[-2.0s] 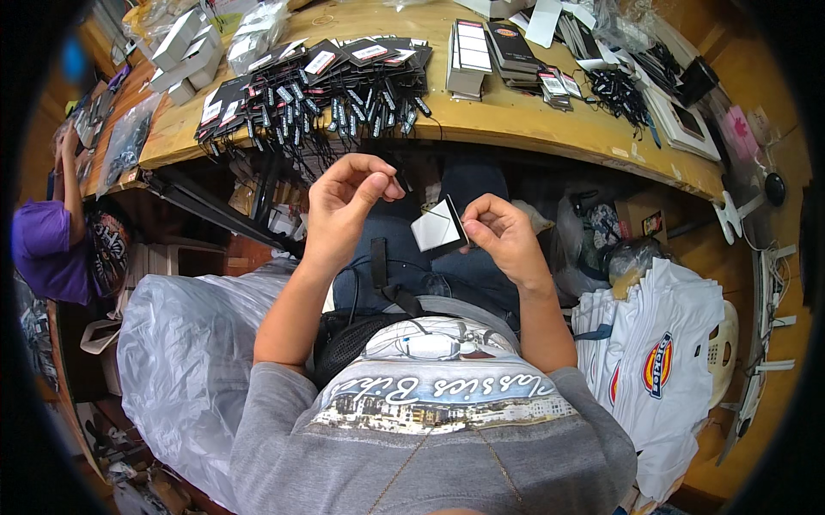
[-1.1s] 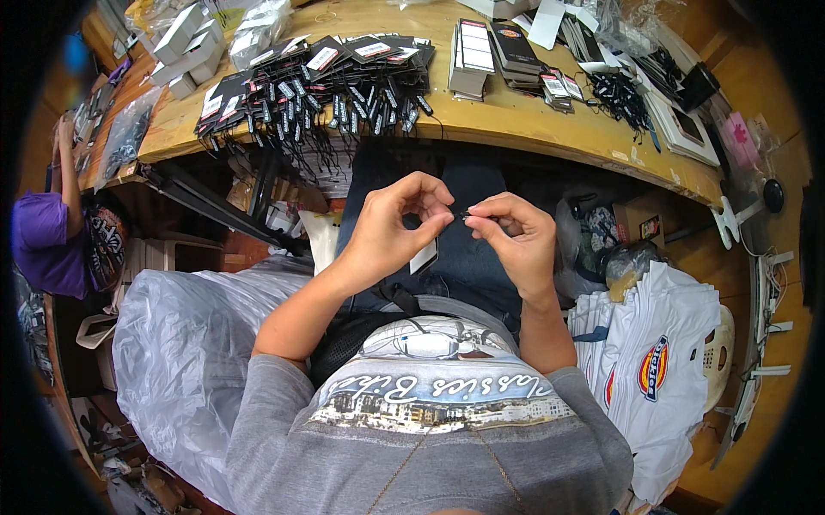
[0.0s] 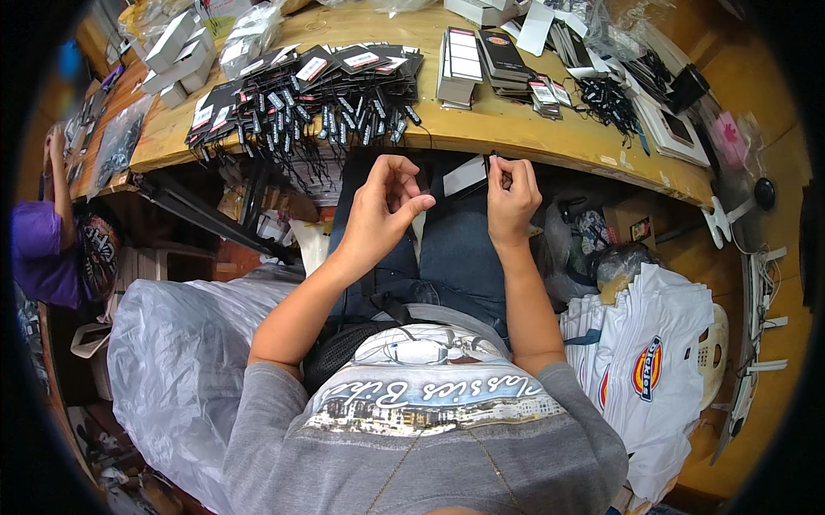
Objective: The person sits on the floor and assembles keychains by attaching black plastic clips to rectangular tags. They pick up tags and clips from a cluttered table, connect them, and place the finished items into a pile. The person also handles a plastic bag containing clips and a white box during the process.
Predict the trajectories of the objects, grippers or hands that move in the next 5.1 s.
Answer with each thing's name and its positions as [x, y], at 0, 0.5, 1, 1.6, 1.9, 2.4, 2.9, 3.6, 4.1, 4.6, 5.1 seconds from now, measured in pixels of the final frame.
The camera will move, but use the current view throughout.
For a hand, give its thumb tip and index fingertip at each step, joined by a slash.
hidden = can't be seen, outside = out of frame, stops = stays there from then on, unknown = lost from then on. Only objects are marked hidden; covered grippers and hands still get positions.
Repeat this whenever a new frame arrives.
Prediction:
black and white hang tag set with string: [465, 176] [462, 180] [376, 200] [199, 101] [210, 107] hidden hidden hidden hidden hidden hidden
bunch of black string clips: [607, 99] [607, 99] [607, 99] [607, 99] [607, 99] [585, 92] [631, 96] [678, 79] [419, 256] [423, 262] [423, 262]
left hand: [429, 200]/[414, 174] [417, 177]/[442, 202] [364, 208]/[384, 210] [193, 111]/[192, 110] [199, 106]/[194, 107] [183, 97]/[173, 82] [210, 123]/[199, 94] [233, 142]/[222, 107] [249, 147]/[239, 109] [274, 160]/[267, 115] [301, 186]/[299, 138]
right hand: [494, 161]/[502, 167] [479, 168]/[483, 171] [387, 310]/[382, 304] [479, 245]/[476, 228] [623, 129]/[624, 123] [579, 104]/[593, 81] [638, 78]/[639, 67] [743, 69]/[731, 32] [438, 261]/[426, 245] [514, 229]/[508, 222] [482, 245]/[488, 239]

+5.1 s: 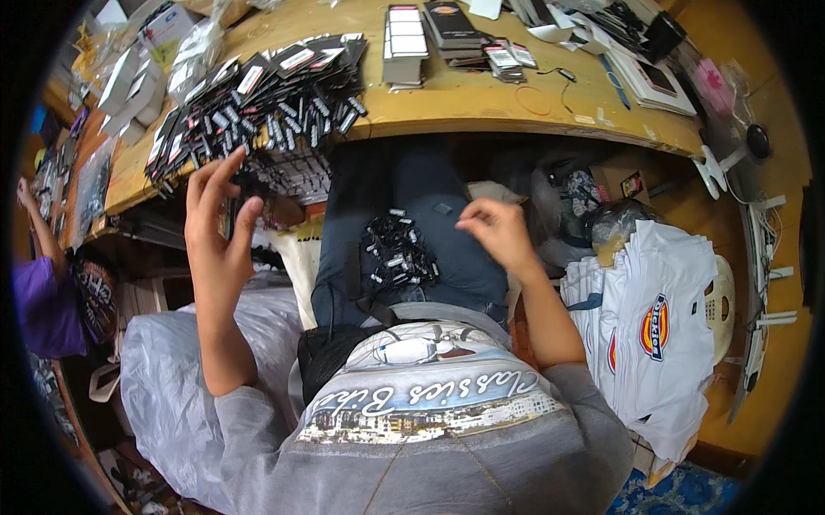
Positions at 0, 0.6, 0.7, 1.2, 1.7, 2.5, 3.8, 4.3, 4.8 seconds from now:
long white label tag: [406, 31] [406, 31] [406, 31] [406, 31] [406, 31] [406, 31] [410, 10] [442, 104] [382, 230]
black Dickies logo tag: [451, 22] [451, 22] [451, 22] [451, 22] [451, 22] [451, 22] [460, 7] [451, 27] [375, 152]
left hand: [254, 201]/[242, 154] [294, 218]/[289, 167] [292, 221]/[286, 171] [305, 219]/[304, 170] [314, 211]/[314, 161] [376, 14]/[376, 8] outside outside [341, 113]/[323, 127]
right hand: [461, 225]/[466, 219] [567, 76]/[573, 74] [563, 82]/[566, 79] [535, 79]/[533, 79] [544, 17]/[541, 21] [535, 106]/[531, 95] outside outside [556, 55]/[554, 49]

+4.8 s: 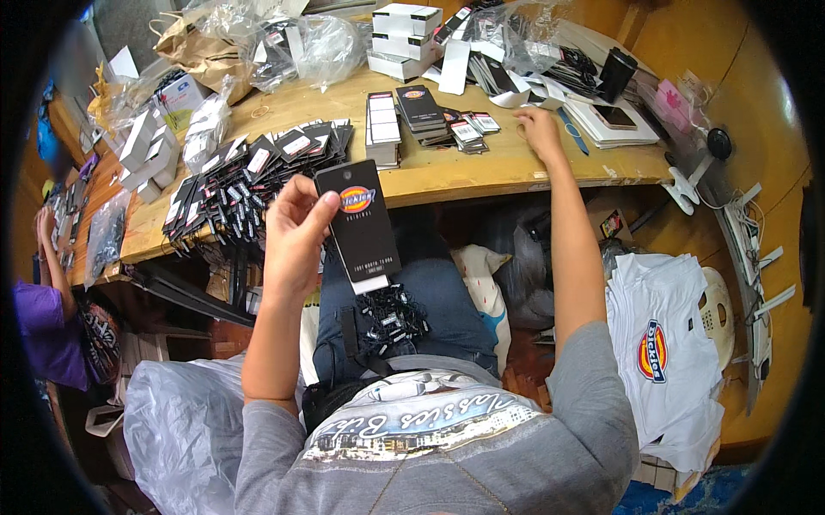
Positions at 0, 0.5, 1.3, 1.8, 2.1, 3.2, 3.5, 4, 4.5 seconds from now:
long white label tag: [370, 283] [377, 294] [299, 317] [296, 330] [319, 341] [316, 359] [322, 379] [337, 380] [346, 377]
black Dickies logo tag: [360, 221] [369, 246] [292, 280] [288, 297] [332, 315] [334, 339] [332, 339] [339, 329] [348, 322]
small barcode tag with red stripe: [486, 122] [498, 115] [290, 257] [288, 278] [345, 302] [349, 330] [339, 316] [343, 298] [350, 289]
black string clip: hidden hidden hidden hidden [382, 287] [408, 309] [365, 304] [363, 287] [377, 301]
left hand: [335, 193]/[322, 204] [353, 227]/[340, 232] [272, 251]/[264, 244] [271, 271]/[272, 261] [331, 293]/[334, 283] [339, 319]/[348, 308] [323, 301]/[351, 290] [325, 286]/[348, 271] [329, 283]/[349, 268]
right hand: [516, 120]/[515, 114] [498, 106]/[503, 100] [394, 252]/[387, 249] [375, 291]/[375, 287] [386, 280]/[385, 279] [423, 307]/[410, 292] [369, 329]/[357, 297] [364, 299]/[364, 277] [387, 293]/[385, 287]

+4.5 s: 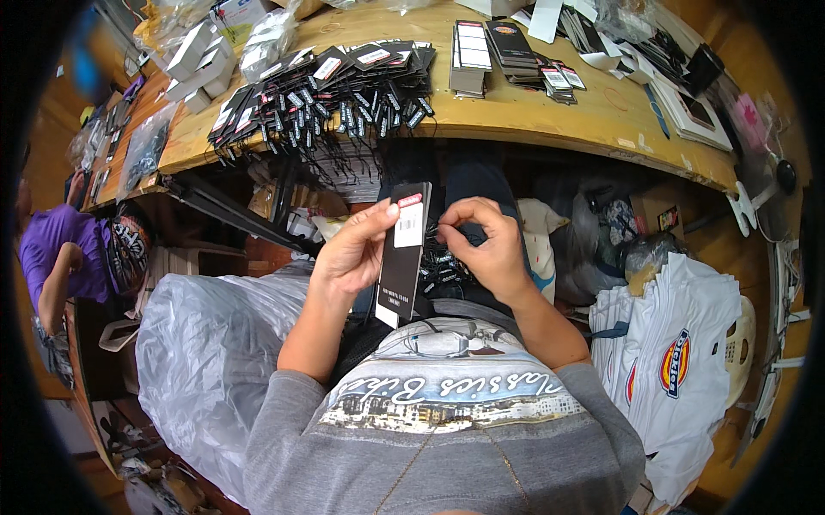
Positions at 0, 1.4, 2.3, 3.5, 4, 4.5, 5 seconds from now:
long white label tag: [387, 314] [395, 277] [408, 219] [423, 217] [425, 237] [434, 229] [403, 271]
black Dickies logo tag: [404, 255] [397, 231] [409, 221] [423, 220] [427, 235] [432, 227] [406, 265]
small barcode tag with red stripe: [410, 219] [414, 211] [413, 217] [418, 218] [404, 209] [422, 232] [412, 240]
black string clip: [438, 237] [466, 248] [445, 223] [445, 227] [448, 228] [457, 252] [436, 246]
left hand: [389, 208]/[413, 195] [402, 202]/[394, 185] [417, 222]/[414, 206] [411, 233]/[414, 209] [395, 220]/[403, 199] [413, 238]/[418, 226] [412, 244]/[413, 232]
right hand: [450, 230]/[450, 223] [461, 213]/[464, 207] [439, 217]/[446, 216] [445, 224]/[455, 218] [443, 228]/[457, 224] [436, 234]/[447, 232] [427, 243]/[439, 237]

